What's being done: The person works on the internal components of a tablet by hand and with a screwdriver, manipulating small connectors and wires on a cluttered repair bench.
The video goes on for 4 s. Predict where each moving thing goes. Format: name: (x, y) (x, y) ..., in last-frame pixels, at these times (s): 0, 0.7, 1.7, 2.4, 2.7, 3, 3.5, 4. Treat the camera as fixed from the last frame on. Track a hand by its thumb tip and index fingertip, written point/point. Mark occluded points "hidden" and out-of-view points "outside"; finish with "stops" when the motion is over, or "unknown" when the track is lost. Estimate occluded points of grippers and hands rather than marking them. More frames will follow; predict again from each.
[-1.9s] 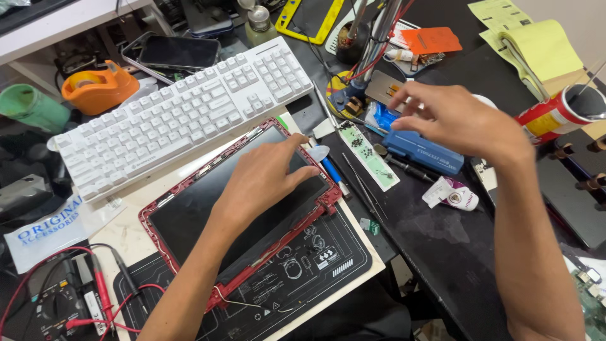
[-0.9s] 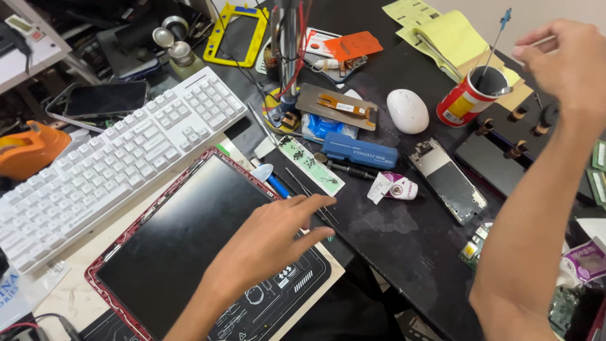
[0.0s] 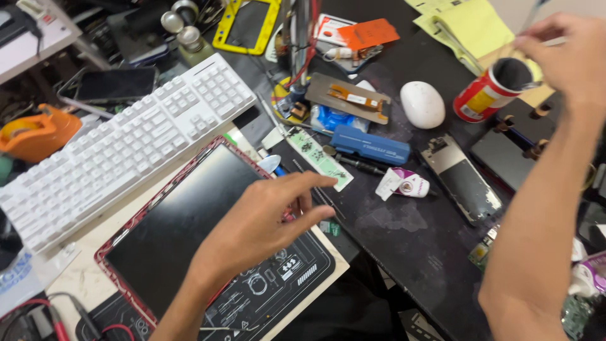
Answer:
black precision screwdriver with blue cap: (519, 38) (316, 129) (302, 148) (312, 163) (304, 157) (281, 161) (286, 138) (283, 118)
left hand: (331, 213)/(332, 181) (253, 173)/(249, 152) (241, 158)/(241, 153) (242, 159)/(237, 157) (241, 160)/(239, 158) (249, 166)/(248, 161) (235, 170)/(237, 174) (255, 164)/(256, 166)
right hand: (518, 43)/(521, 36) (332, 142)/(326, 125) (306, 164)/(304, 155) (316, 174)/(314, 165) (313, 173)/(311, 164) (283, 173)/(288, 163) (318, 140)/(318, 125) (304, 117)/(306, 105)

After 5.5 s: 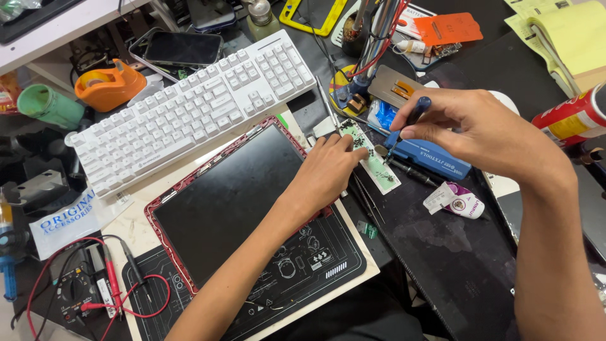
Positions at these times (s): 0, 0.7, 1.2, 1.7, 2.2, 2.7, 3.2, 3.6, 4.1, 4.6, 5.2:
black precision screwdriver with blue cap: (406, 128) (407, 129) (409, 128) (409, 128) (408, 128) (403, 135) (390, 94) (331, 96) (326, 47) (348, 69) (355, 158)
left hand: (346, 163)/(366, 153) (352, 165)/(360, 155) (345, 162)/(359, 151) (345, 161)/(365, 147) (346, 163)/(366, 148) (351, 164)/(356, 150) (283, 161)/(276, 159) (257, 160)/(266, 167) (249, 157)/(262, 167) (252, 160)/(264, 170) (273, 171)/(285, 180)
right hand: (406, 136)/(399, 127) (407, 136)/(402, 128) (409, 136)/(404, 128) (409, 136)/(402, 129) (409, 136)/(402, 129) (406, 135)/(402, 131) (392, 100)/(383, 89) (338, 94)/(334, 78) (325, 43)/(325, 20) (341, 74)/(344, 54) (362, 156)/(366, 144)

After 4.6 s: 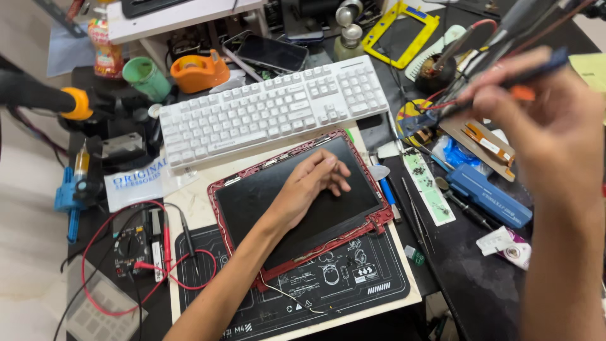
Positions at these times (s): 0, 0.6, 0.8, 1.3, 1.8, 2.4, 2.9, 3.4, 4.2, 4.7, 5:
black precision screwdriver with blue cap: (483, 93) (451, 177) (455, 174) (464, 178) (566, 179) hidden hidden outside outside (597, 150) (471, 154)
left hand: (330, 158)/(337, 170) (351, 172)/(358, 183) (352, 172)/(359, 183) (361, 175)/(368, 185) (418, 180)/(437, 195) outside outside outside outside/(554, 334) outside/(529, 299) (421, 269)/(410, 263)
right hand: (475, 96)/(483, 79) (459, 176)/(467, 166) (465, 173)/(472, 165) (475, 177)/(478, 166) (605, 196)/outside outside outside outside outside (601, 145)/outside (468, 155)/(525, 136)

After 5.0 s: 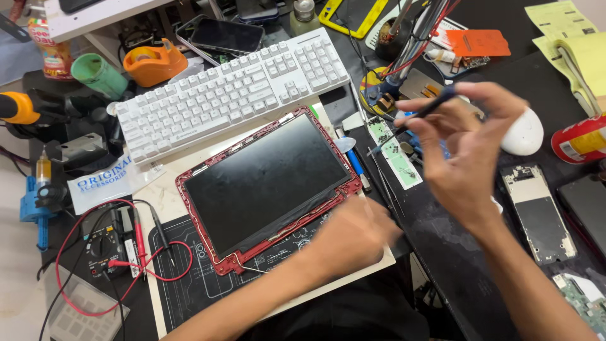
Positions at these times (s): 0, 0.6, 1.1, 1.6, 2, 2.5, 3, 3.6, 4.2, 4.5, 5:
black precision screwdriver with blue cap: (415, 118) (368, 121) (367, 131) (362, 128) (364, 124) (367, 128) (362, 123) (426, 80) (457, 110) (448, 103) (432, 131)
left hand: (391, 240)/(381, 235) (349, 208)/(335, 172) (348, 209)/(335, 173) (349, 208)/(335, 172) (349, 208)/(335, 172) (349, 207)/(336, 171) (349, 207)/(337, 172) (351, 208)/(339, 173) (350, 206)/(343, 176) (348, 209)/(348, 184) (373, 209)/(382, 195)
right hand: (413, 121)/(458, 93) (366, 128)/(387, 100) (351, 134)/(386, 109) (358, 125)/(382, 105) (360, 131)/(381, 107) (362, 123)/(388, 103) (369, 129)/(381, 114) (431, 101)/(444, 67) (446, 124)/(455, 124) (439, 110)/(441, 106) (426, 153)/(444, 89)

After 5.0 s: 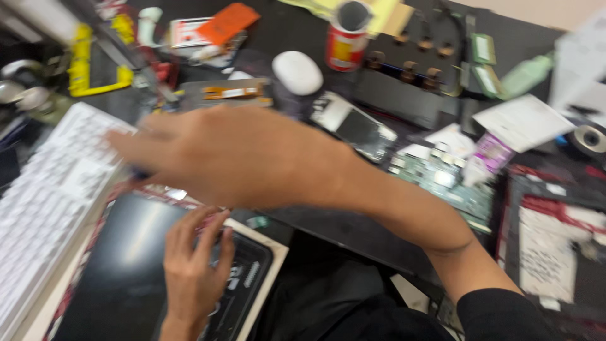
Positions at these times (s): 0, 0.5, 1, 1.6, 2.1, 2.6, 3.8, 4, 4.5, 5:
black precision screwdriver with blue cap: (138, 172) (476, 149) hidden hidden hidden hidden (121, 250) (122, 263) (118, 273) (134, 286)
small dark metal hinge: hidden hidden hidden hidden hidden hidden (94, 285) (94, 287) (90, 293) (111, 292)
small dark metal hinge: hidden hidden hidden hidden hidden hidden hidden (115, 285) (107, 296) hidden
left hand: (226, 233)/(222, 217) (373, 196)/(378, 178) (508, 200)/(518, 172) (523, 192)/(529, 159) (476, 186)/(493, 160) (292, 198)/(278, 179) (96, 287)/(85, 287) (90, 290)/(91, 289) (90, 298)/(93, 280) (99, 297)/(100, 275)
right hand: (155, 194)/(106, 131) (485, 165)/(465, 128) (551, 220)/(553, 168) (570, 211)/(575, 172) (533, 193)/(517, 166) (395, 166)/(384, 133) (122, 280)/(102, 265) (119, 275)/(92, 276) (114, 287)/(80, 290) (142, 277)/(101, 283)

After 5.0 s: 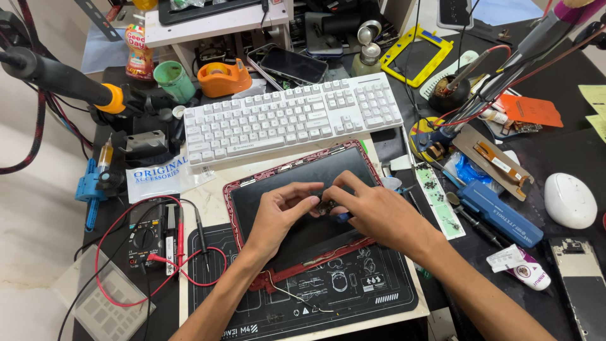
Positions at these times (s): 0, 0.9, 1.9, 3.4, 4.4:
black precision screwdriver with blue cap: (341, 217) (330, 227) (343, 233) (339, 236) (311, 299)
small dark metal hinge: (323, 206) (318, 205) (311, 192) (315, 198) (308, 212)
small dark metal hinge: hidden hidden (312, 209) (310, 208) (259, 286)
left hand: (315, 201)/(322, 188) (314, 198)/(317, 196) (291, 184)/(302, 186) (304, 196)/(313, 198) (217, 274)/(220, 251)
right hand: (347, 216)/(331, 197) (339, 214)/(330, 202) (344, 215)/(318, 200) (344, 220)/(319, 206) (301, 309)/(266, 291)

